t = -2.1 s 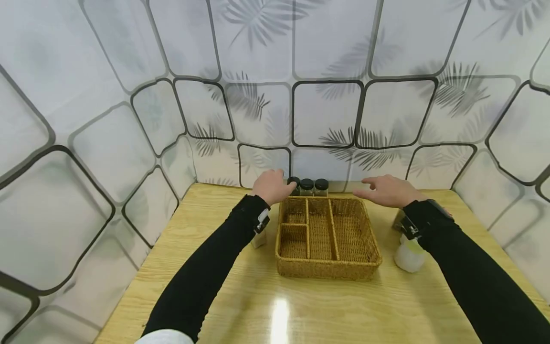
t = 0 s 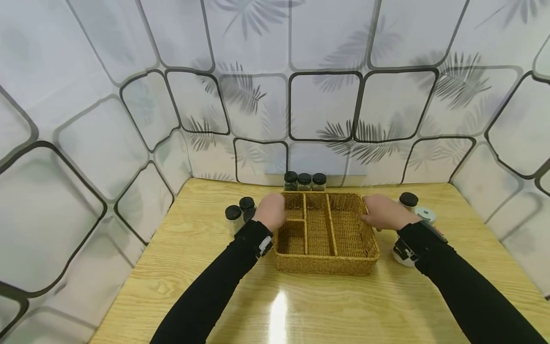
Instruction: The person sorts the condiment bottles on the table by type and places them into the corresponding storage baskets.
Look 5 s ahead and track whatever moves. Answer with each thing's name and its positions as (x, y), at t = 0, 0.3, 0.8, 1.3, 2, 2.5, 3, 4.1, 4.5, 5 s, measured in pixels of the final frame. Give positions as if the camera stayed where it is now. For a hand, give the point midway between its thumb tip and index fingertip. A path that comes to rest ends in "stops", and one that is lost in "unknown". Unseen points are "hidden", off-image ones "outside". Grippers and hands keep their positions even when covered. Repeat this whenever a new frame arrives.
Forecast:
woven divided basket: (325, 232) (325, 232) (326, 234) (326, 239) (327, 247) (328, 251) (328, 256) stops
left hand: (281, 211) (280, 212) (280, 216) (278, 219) (276, 225) stops
right hand: (360, 211) (360, 213) (361, 215) (363, 218) (365, 221) (366, 224) (367, 228) stops

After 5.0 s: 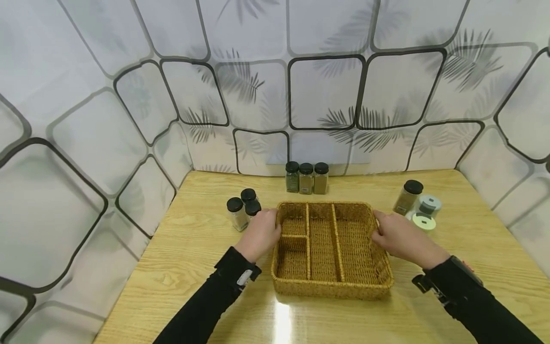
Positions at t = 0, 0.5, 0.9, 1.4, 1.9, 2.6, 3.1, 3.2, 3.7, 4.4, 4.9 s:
black-lidded jar of brown spice: (253, 210) (253, 210) (253, 210) (253, 210) (256, 211) (258, 213) (258, 213) (258, 213) (259, 213) (260, 212) (264, 200)
left hand: (279, 219) (276, 231) (278, 231) (277, 231) (266, 210) (256, 205) (256, 205) (256, 205) (256, 205) (258, 206) (260, 195)

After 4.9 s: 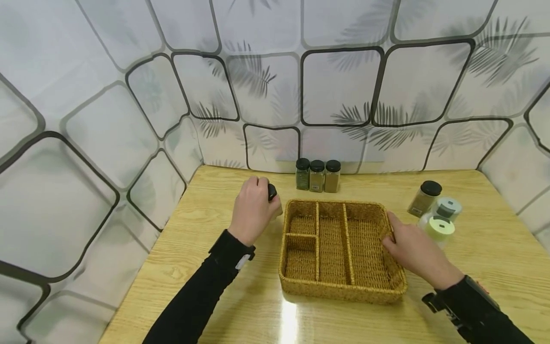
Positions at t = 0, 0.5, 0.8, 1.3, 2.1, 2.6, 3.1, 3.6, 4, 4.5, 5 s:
black-lidded jar of brown spice: (273, 199) (287, 191) (297, 198) (305, 206) (305, 210) (305, 210) stops
left hand: (269, 193) (284, 183) (295, 188) (305, 197) (306, 202) (306, 201) (306, 198) (297, 191) (279, 186) (259, 186) (251, 193)

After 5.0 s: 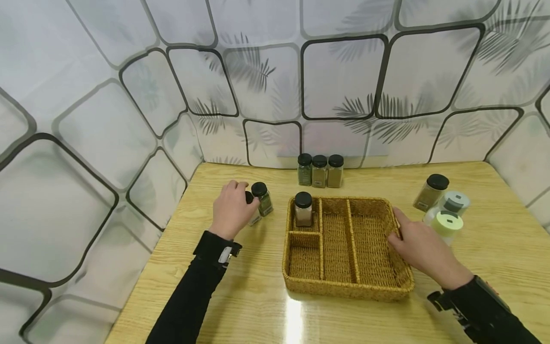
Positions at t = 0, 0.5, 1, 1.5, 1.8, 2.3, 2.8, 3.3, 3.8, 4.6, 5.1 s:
black-lidded jar of white seasoning: (251, 209) (251, 208) (251, 209) (249, 209) (249, 209) (251, 206) (257, 203) (270, 201) (287, 204) (307, 210) (307, 212)
left hand: (252, 192) (249, 196) (249, 197) (248, 200) (248, 199) (250, 196) (255, 191) (267, 187) (283, 189) (303, 197) (305, 201)

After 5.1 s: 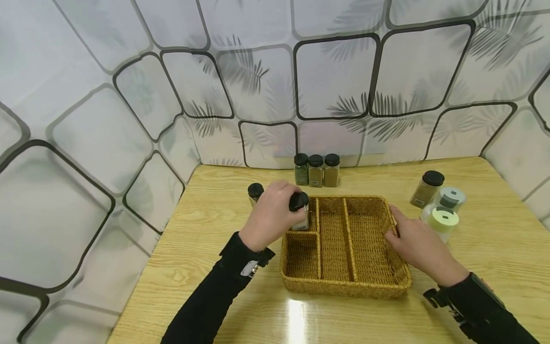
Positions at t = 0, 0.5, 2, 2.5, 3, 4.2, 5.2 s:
left hand: (301, 201) (302, 208) (304, 216) (303, 215) (304, 215) (279, 191) (261, 188)

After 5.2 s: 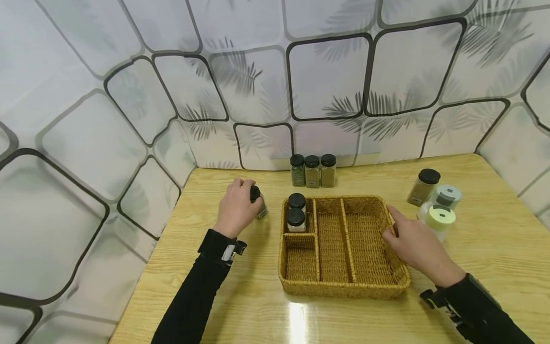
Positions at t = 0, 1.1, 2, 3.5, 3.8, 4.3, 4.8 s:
black-lidded jar of green herbs: (259, 202) (258, 202) (257, 200) (265, 201) (271, 206) (281, 213) (294, 227)
left hand: (257, 190) (256, 192) (256, 189) (264, 191) (269, 195) (279, 202) (293, 217)

